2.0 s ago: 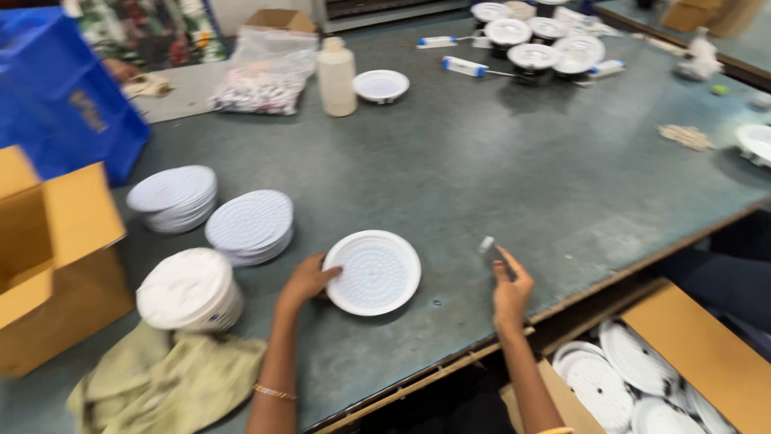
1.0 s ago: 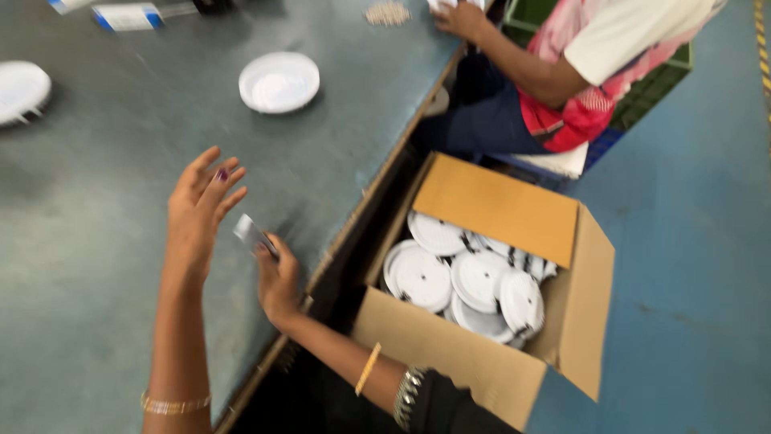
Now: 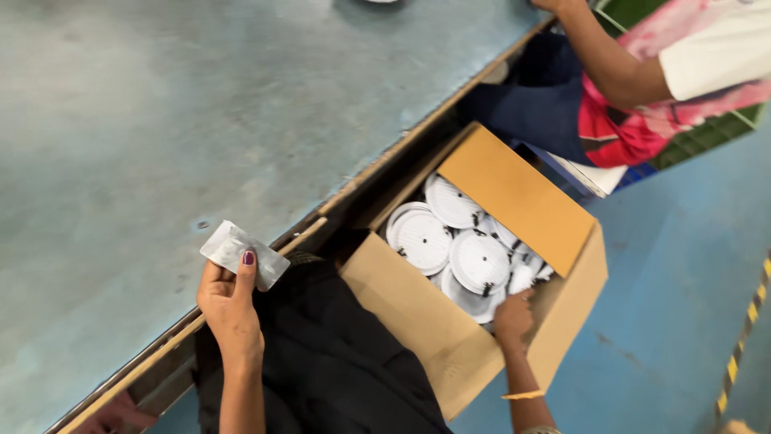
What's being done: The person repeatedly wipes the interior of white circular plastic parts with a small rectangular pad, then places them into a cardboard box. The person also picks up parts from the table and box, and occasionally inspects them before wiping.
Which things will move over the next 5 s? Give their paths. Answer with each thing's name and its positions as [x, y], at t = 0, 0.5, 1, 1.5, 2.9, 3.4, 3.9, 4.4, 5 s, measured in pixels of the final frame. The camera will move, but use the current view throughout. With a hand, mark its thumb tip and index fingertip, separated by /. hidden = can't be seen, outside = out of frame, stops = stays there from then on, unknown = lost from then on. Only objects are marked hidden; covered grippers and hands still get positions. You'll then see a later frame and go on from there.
small rectangular metal scraper: [243, 254] [118, 312] [80, 366] [213, 216] [196, 206] [179, 250] [208, 220] [161, 259] [252, 206]
white round lamp housing: [523, 277] [450, 230] [117, 276] [84, 286] [118, 292] [119, 299] [120, 300] [130, 297] [133, 298]
left hand: [247, 256]/[239, 239] [115, 314]/[114, 296] [77, 366]/[86, 347] [103, 298]/[62, 294] [61, 292]/[89, 263] [74, 287]/[104, 262] [66, 291]/[99, 264] stops
right hand: [511, 298]/[521, 294] [487, 250]/[485, 234] [214, 274]/[221, 229] [227, 223]/[232, 225] [210, 229]/[220, 212] [191, 259]/[201, 239] [220, 233]/[234, 224] [182, 268]/[189, 247] [269, 216]/[261, 216]

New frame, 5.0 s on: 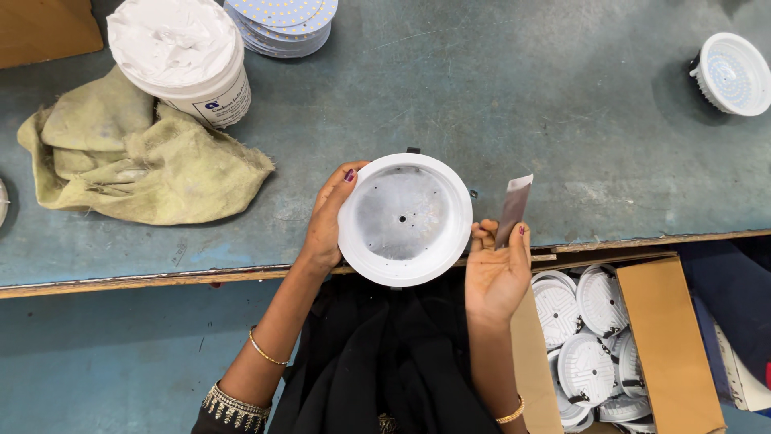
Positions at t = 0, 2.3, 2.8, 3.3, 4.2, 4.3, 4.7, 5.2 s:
small rectangular metal scraper: [514, 210] [590, 396] [645, 395] [687, 225] [376, 153] [449, 150] [496, 173] [491, 175]
white round lamp housing: [404, 219] hidden hidden [61, 132] stops
white round lamp housing: [587, 369] [572, 371] [590, 379] [612, 235] [398, 185] [388, 184] [396, 186] [398, 185]
right hand: [522, 228]/[513, 222] [596, 385]/[593, 384] [631, 389]/[641, 386] [654, 266]/[662, 263] [369, 178]/[364, 166] [424, 170]/[420, 160] [488, 195]/[486, 182] [488, 194]/[483, 183]

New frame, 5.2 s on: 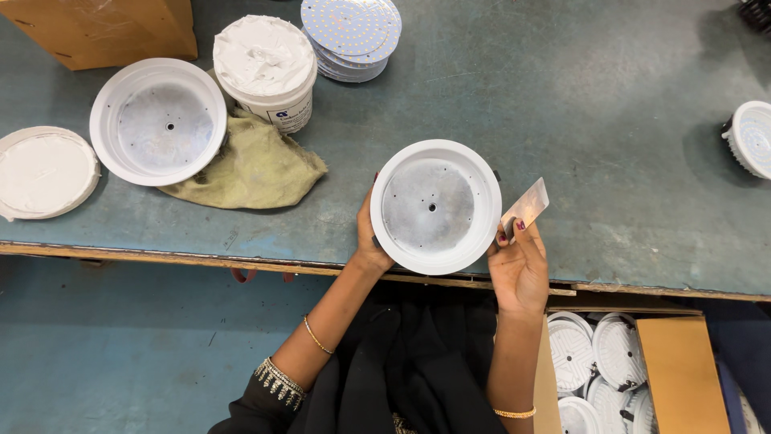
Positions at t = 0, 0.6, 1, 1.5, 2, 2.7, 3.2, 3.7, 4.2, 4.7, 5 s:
small rectangular metal scraper: [524, 207] [550, 217] [543, 215] [534, 214] [532, 217] [526, 218] [523, 219] [520, 216] [512, 216] [510, 213] [506, 213]
white round lamp housing: [435, 206] [452, 223] [448, 224] [440, 222] [438, 223] [436, 221] [435, 221] [431, 222] [426, 218] stops
left hand: [377, 181]/[409, 173] [403, 191]/[421, 179] [417, 180]/[417, 184] [403, 180]/[405, 184] [401, 179]/[401, 182] [400, 176]/[399, 182] [401, 177]/[395, 186] [387, 186]/[384, 189] [366, 195]/[378, 182] [409, 197]/[415, 156] [415, 200]/[460, 175]
right hand: [519, 225]/[515, 214] [541, 229]/[540, 223] [535, 228]/[537, 218] [529, 225]/[525, 223] [530, 228]/[524, 229] [527, 227]/[521, 232] [523, 228]/[518, 232] [519, 228]/[514, 229] [512, 228]/[508, 229] [504, 227]/[504, 217] [500, 224]/[498, 215]

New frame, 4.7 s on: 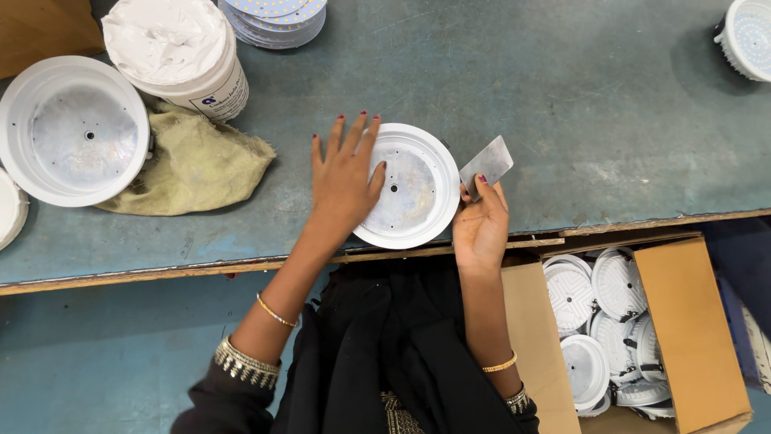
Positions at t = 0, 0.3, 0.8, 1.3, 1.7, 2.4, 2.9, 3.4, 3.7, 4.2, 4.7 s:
small rectangular metal scraper: [485, 165] [481, 166] [482, 167] [488, 160] [496, 158] [537, 161] [495, 247] [434, 205] [424, 188] [429, 171] [358, 114]
white round lamp housing: [398, 186] [393, 184] [394, 186] [402, 187] [291, 184] [68, 111] hidden hidden hidden hidden [45, 123]
white round lamp housing: [582, 370] [582, 370] [582, 370] [582, 370] [582, 370] [582, 370] [582, 370] [559, 369] [571, 370] [593, 300] [424, 198]
left hand: [377, 165]/[375, 119] [385, 167]/[427, 132] [383, 171]/[431, 136] [377, 159]/[374, 131] [221, 180]/[212, 174] [30, 166]/[2, 175] [464, 262]/[468, 257] [423, 224]/[421, 234] [410, 208]/[409, 221] [418, 198]/[434, 193] [351, 141]/[373, 142]
right hand: [482, 181]/[480, 170] [476, 178]/[473, 169] [477, 179]/[473, 166] [481, 177]/[479, 161] [492, 169]/[491, 163] [529, 180]/[531, 176] [492, 261]/[485, 254] [587, 375]/[615, 398] [611, 383]/[621, 395] [670, 318]/[672, 325] [460, 203]/[486, 176]

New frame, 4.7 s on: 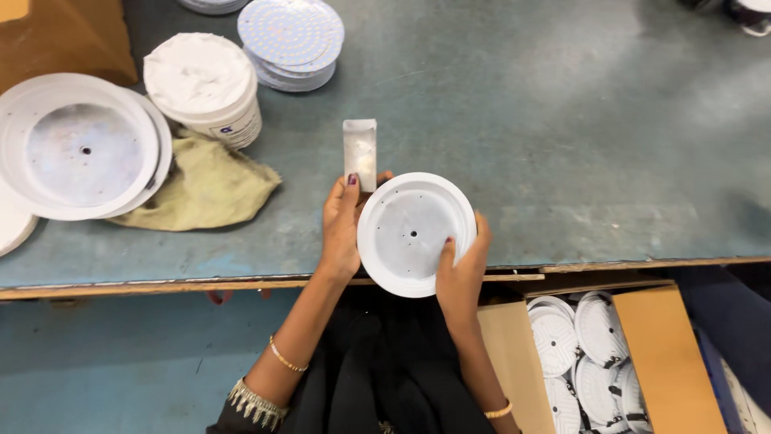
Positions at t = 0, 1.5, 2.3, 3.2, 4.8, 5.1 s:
small rectangular metal scraper: [360, 154] [357, 162] [363, 156] [321, 167] [524, 181] [502, 235]
white round lamp housing: [417, 234] [409, 232] [401, 238] [307, 211] outside hidden
left hand: [352, 178]/[372, 180] [349, 186]/[366, 188] [354, 181]/[370, 182] [315, 192]/[321, 187] outside [93, 133]/[68, 102]
right hand: [450, 241]/[475, 217] [411, 238]/[393, 197] [446, 228]/[468, 196] [356, 209]/[367, 184] [526, 200]/[524, 186] [508, 277]/[515, 261]

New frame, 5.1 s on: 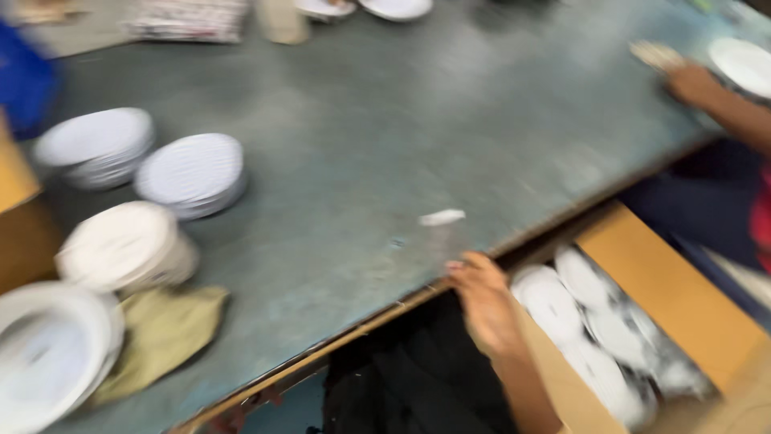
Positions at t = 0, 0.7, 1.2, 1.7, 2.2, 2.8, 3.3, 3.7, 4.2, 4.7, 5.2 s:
small rectangular metal scraper: [442, 241] [301, 263] [260, 274] [299, 260] [206, 290] [38, 267] [40, 392] stops
white round lamp housing: [552, 307] [544, 315] [591, 347] [441, 249] [378, 243] [378, 242] [375, 245] [378, 246] [361, 272] [368, 295] [392, 321]
left hand: [46, 327]/[16, 312] [294, 291]/[292, 293] [262, 296]/[260, 302] [297, 285]/[300, 283] [210, 317]/[202, 301] [9, 286]/[10, 280] [16, 424]/[6, 416] [48, 418]/[18, 412] [245, 336]/[258, 306] [299, 309]/[332, 282] [324, 311]/[348, 285]
right hand: [464, 274]/[464, 257] [547, 306]/[590, 313] [599, 346]/[605, 344] [484, 281]/[478, 275] [415, 274]/[397, 254] [412, 272]/[398, 258] [425, 277]/[404, 256] [420, 257]/[416, 256] [405, 279]/[399, 266] [421, 302]/[413, 281] [438, 279]/[428, 290]

